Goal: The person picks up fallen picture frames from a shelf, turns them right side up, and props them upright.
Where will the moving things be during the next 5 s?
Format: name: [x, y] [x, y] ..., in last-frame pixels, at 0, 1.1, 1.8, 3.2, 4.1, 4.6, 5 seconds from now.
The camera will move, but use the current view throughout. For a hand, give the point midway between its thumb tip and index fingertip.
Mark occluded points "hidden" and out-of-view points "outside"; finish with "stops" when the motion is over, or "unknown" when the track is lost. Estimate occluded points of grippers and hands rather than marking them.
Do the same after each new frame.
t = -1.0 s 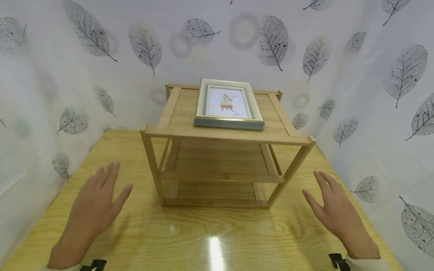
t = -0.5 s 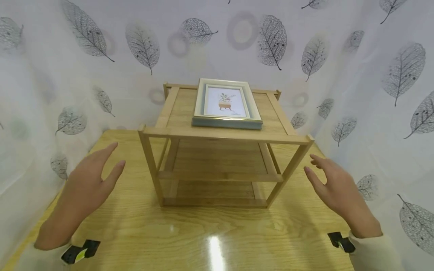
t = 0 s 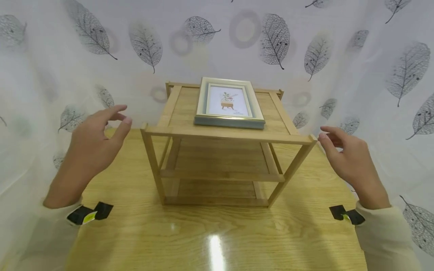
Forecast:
cream and blue picture frame: [229, 101] [229, 101] [229, 101] [230, 92] [232, 84] [232, 79] [234, 75]
left hand: [128, 112] [188, 95] [200, 112] [200, 103] [200, 100] stops
right hand: [321, 131] [276, 100] [256, 112] [257, 109] [260, 107] stops

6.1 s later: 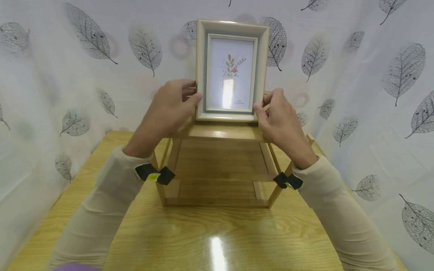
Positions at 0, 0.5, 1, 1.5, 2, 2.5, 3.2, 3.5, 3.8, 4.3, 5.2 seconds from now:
left hand: [200, 88] [202, 87] [202, 86] [200, 88] [199, 92] [202, 94] [208, 96] [210, 97] [212, 98] [211, 93] [222, 91]
right hand: [259, 104] [260, 103] [260, 103] [258, 102] [253, 99] [234, 103] [220, 112] [218, 112] [217, 108] [219, 106] [222, 104]

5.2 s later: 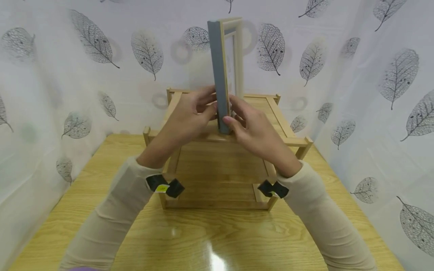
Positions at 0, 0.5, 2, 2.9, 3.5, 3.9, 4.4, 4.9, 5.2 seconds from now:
cream and blue picture frame: [228, 75] [228, 75] [221, 76] [219, 77] stops
left hand: [223, 94] [225, 95] [206, 97] [202, 98] [200, 91] [218, 99] [226, 104] stops
right hand: [223, 107] [225, 107] [231, 117] [229, 117] [226, 114] [226, 111] [245, 104] [258, 102] [260, 101]

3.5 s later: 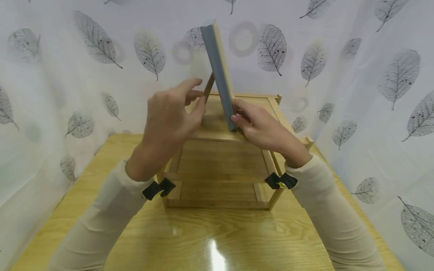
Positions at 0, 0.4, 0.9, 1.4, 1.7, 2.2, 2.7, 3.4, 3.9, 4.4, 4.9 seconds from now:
cream and blue picture frame: [220, 76] [221, 76] [222, 76] [221, 75] [220, 75] [220, 73] [221, 73] [224, 71] [227, 72] [229, 72] [231, 72]
left hand: [203, 91] [220, 98] [228, 103] [230, 105] [229, 104] [223, 105] [219, 102] [212, 103] [207, 104] [204, 104] [200, 103]
right hand: [228, 113] [228, 111] [247, 104] [260, 102] [261, 101] [262, 101] [264, 99] [267, 97] [262, 100] [253, 106] [257, 107]

